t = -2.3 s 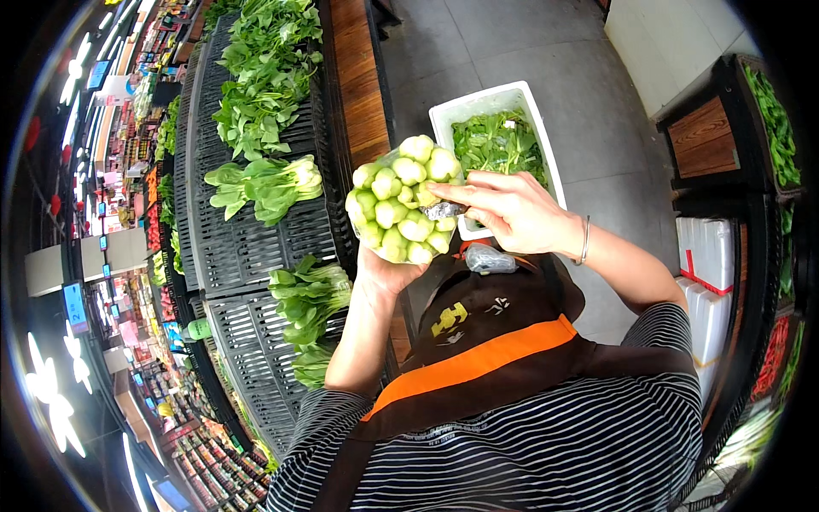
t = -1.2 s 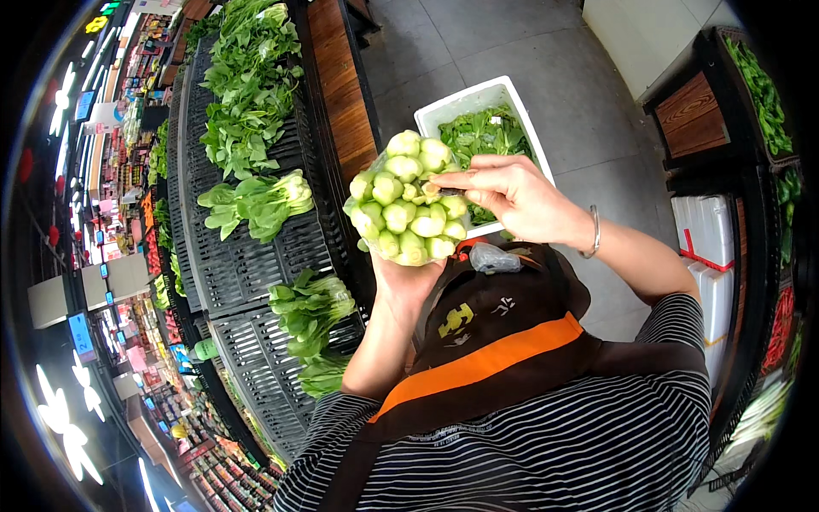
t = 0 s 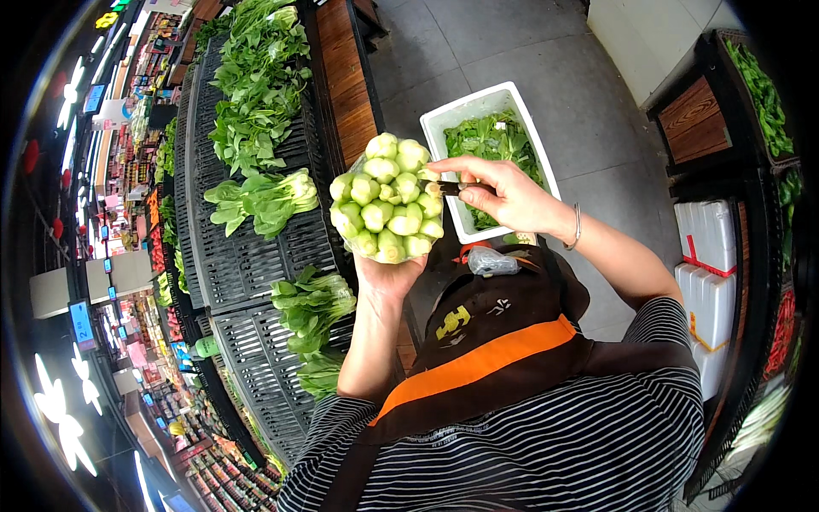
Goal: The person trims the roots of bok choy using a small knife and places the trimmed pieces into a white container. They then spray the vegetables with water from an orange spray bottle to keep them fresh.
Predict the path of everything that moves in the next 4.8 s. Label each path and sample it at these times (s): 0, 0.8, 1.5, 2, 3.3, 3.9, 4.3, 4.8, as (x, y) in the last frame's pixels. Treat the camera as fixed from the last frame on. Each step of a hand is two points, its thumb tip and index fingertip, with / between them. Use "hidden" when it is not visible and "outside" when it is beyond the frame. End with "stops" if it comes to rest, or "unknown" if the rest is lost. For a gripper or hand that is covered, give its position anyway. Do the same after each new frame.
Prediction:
bundle of bok choy: (386, 200) (388, 193) (376, 185) (379, 196) (390, 201) (383, 207) (373, 182) (376, 169)
small knife: (450, 188) (446, 171) (441, 151) (440, 157) (432, 167) (426, 157) (443, 126) (431, 167)
left hand: (363, 206)/(395, 185) (366, 201)/(398, 184) (354, 194)/(384, 176) (353, 198)/(390, 185) (366, 191)/(407, 179) (354, 213)/(398, 199) (356, 189)/(384, 173) (361, 178)/(381, 159)
right hand: (464, 194)/(432, 166) (459, 178)/(435, 166) (461, 156)/(428, 125) (466, 154)/(415, 139) (467, 157)/(445, 154) (459, 143)/(434, 143) (460, 134)/(444, 129) (439, 175)/(425, 147)

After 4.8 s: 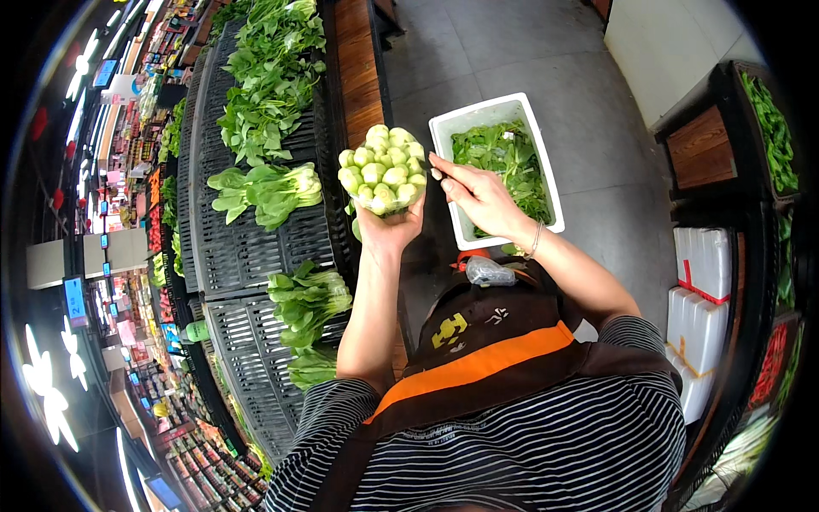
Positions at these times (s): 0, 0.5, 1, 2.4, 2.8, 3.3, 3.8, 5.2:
bundle of bok choy: (383, 172) (387, 168) (392, 169) (407, 126) (403, 121) (407, 132) stops
small knife: (439, 175) (443, 176) (440, 172) (472, 159) (474, 153) (459, 137) (449, 171) (438, 169)
left hand: (368, 179)/(389, 162) (365, 176)/(391, 160) (364, 176)/(393, 159) (379, 137)/(412, 110) (376, 129)/(407, 106) (387, 140)/(414, 122) (387, 143)/(415, 120) (387, 144)/(417, 115)
right hand: (445, 184)/(435, 155) (447, 187)/(430, 162) (447, 179)/(434, 163) (476, 169)/(489, 145) (472, 172)/(478, 148) (453, 154)/(457, 140) (466, 169)/(462, 158) (449, 179)/(452, 164)

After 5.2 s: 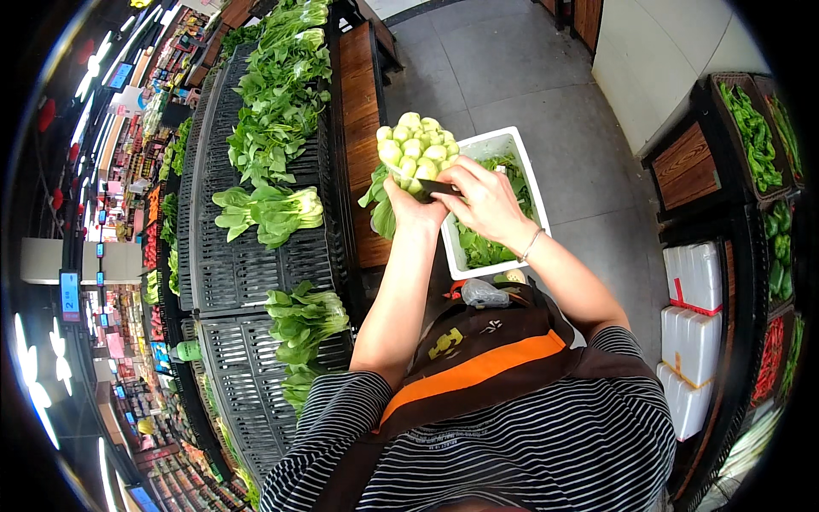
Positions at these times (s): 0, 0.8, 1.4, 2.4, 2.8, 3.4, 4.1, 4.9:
bundle of bok choy: (412, 154) (412, 160) (411, 158) (401, 161) (400, 159) (391, 152) (382, 149) (380, 147)
small knife: (436, 187) (440, 188) (443, 174) (448, 174) (449, 165) (445, 161) (448, 165) (429, 170)
left hand: (389, 167)/(417, 141) (387, 170)/(414, 147) (384, 171)/(412, 147) (375, 177)/(400, 150) (371, 178)/(397, 149) (365, 176)/(388, 144) (351, 169)/(375, 138) (358, 164)/(380, 140)
right hand: (446, 196)/(449, 182) (451, 201)/(441, 167) (453, 190)/(447, 171) (451, 190)/(447, 163) (456, 180)/(449, 162) (452, 167)/(440, 155) (455, 160)/(437, 147) (438, 184)/(431, 150)

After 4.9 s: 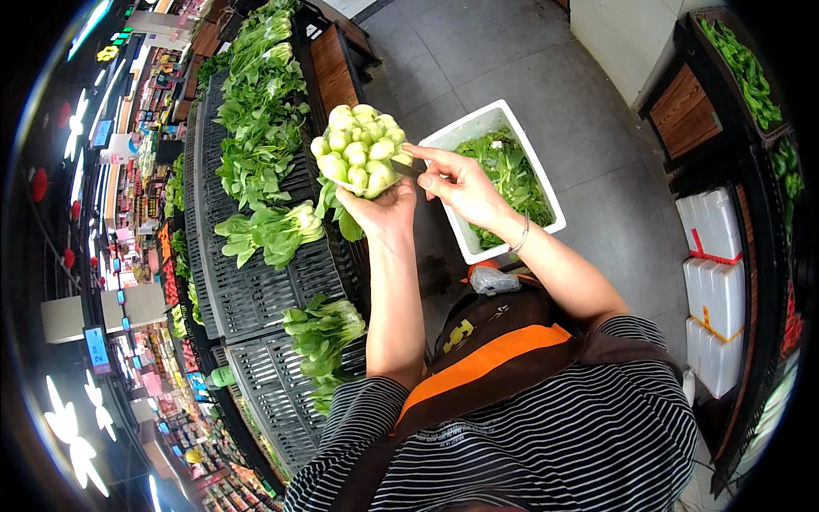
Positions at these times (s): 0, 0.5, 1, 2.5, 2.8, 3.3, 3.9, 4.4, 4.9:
bundle of bok choy: (358, 154) (368, 155) (368, 158) (357, 166) (370, 168) (356, 171) (349, 175) (347, 173) (344, 170)
small knife: (408, 169) (408, 168) (445, 130) (407, 173) (412, 157) (435, 148) (381, 200) (385, 203) (392, 191)
left hand: (339, 176)/(358, 146) (345, 169)/(367, 148) (347, 167)/(375, 145) (341, 180)/(362, 159) (351, 179)/(371, 156) (336, 187)/(356, 158) (327, 197)/(353, 158) (324, 196)/(353, 155) (332, 193)/(356, 161)
right hand: (420, 181)/(407, 148) (424, 178)/(410, 159) (456, 139)/(433, 131) (422, 187)/(406, 163) (426, 167)/(413, 155) (444, 164)/(440, 159) (398, 218)/(379, 185) (398, 218)/(385, 182) (405, 211)/(395, 183)

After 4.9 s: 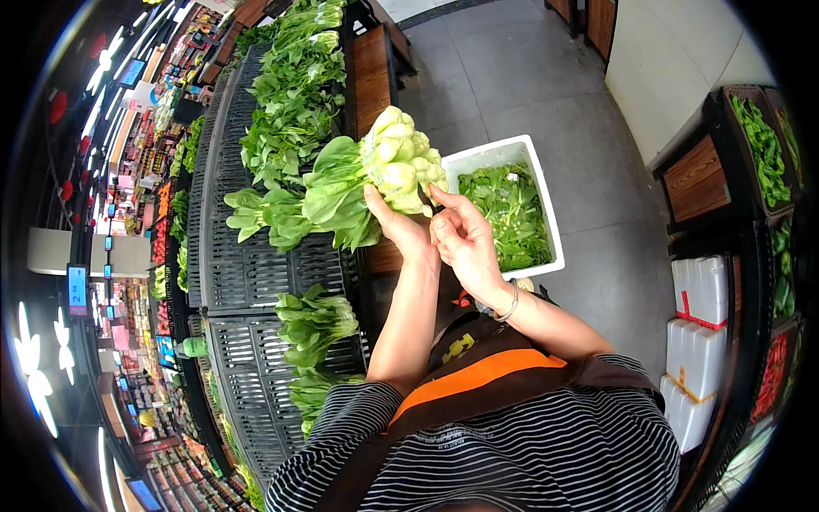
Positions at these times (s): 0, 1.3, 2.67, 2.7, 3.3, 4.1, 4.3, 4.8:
bundle of bok choy: (379, 169) (317, 202) (249, 278) (247, 279) (296, 258) (297, 268) stops
small knife: (426, 200) (487, 208) (525, 218) (523, 216) (494, 198) (468, 173) (450, 155) (480, 198)
left hand: (364, 188)/(391, 163) (292, 220)/(314, 187) (256, 271)/(261, 275) (254, 271)/(260, 273) (309, 246)/(313, 262) (334, 248)/(322, 264) (298, 293)/(288, 280) (253, 240)/(265, 247)
right hand: (435, 221)/(430, 193) (487, 197)/(489, 197) (520, 223)/(516, 227) (519, 222)/(515, 226) (491, 199)/(484, 204) (462, 176)/(464, 181) (453, 173)/(454, 157) (471, 199)/(475, 205)

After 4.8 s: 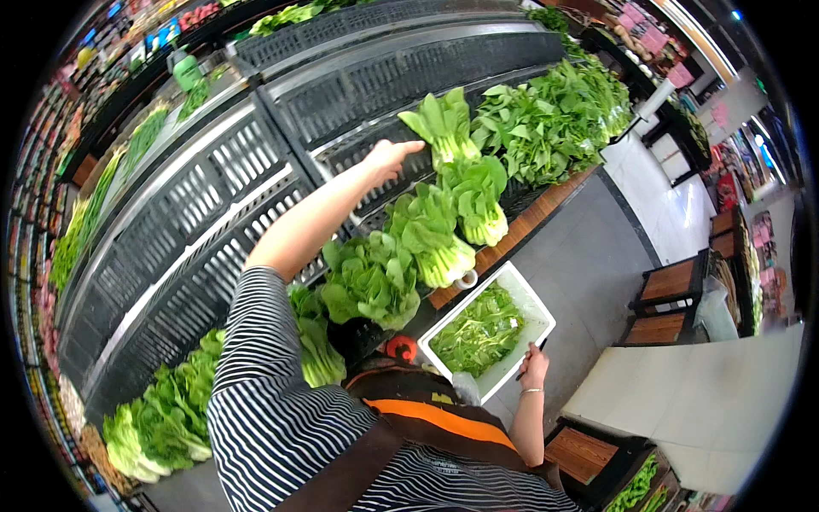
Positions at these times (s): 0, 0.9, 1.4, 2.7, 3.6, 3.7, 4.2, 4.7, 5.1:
bundle of bok choy: (430, 234) (423, 227) (429, 227) (436, 245) (436, 248) (436, 246) (438, 238) (438, 245) (441, 250)
left hand: (422, 144)/(401, 149) (401, 189)/(396, 203) (411, 211)/(415, 212) (410, 216)/(424, 204) (430, 220)/(428, 215) (430, 218)/(429, 213) (428, 195)/(427, 195) (413, 211)/(420, 213) (422, 231)/(430, 226)
right hand: (533, 344)/(530, 349) (442, 278)/(473, 251) (444, 271)/(468, 245) (451, 285)/(468, 274) (448, 283)/(464, 268) (448, 282)/(463, 267) (450, 285)/(465, 264) (457, 296)/(465, 273) (450, 299)/(458, 277)

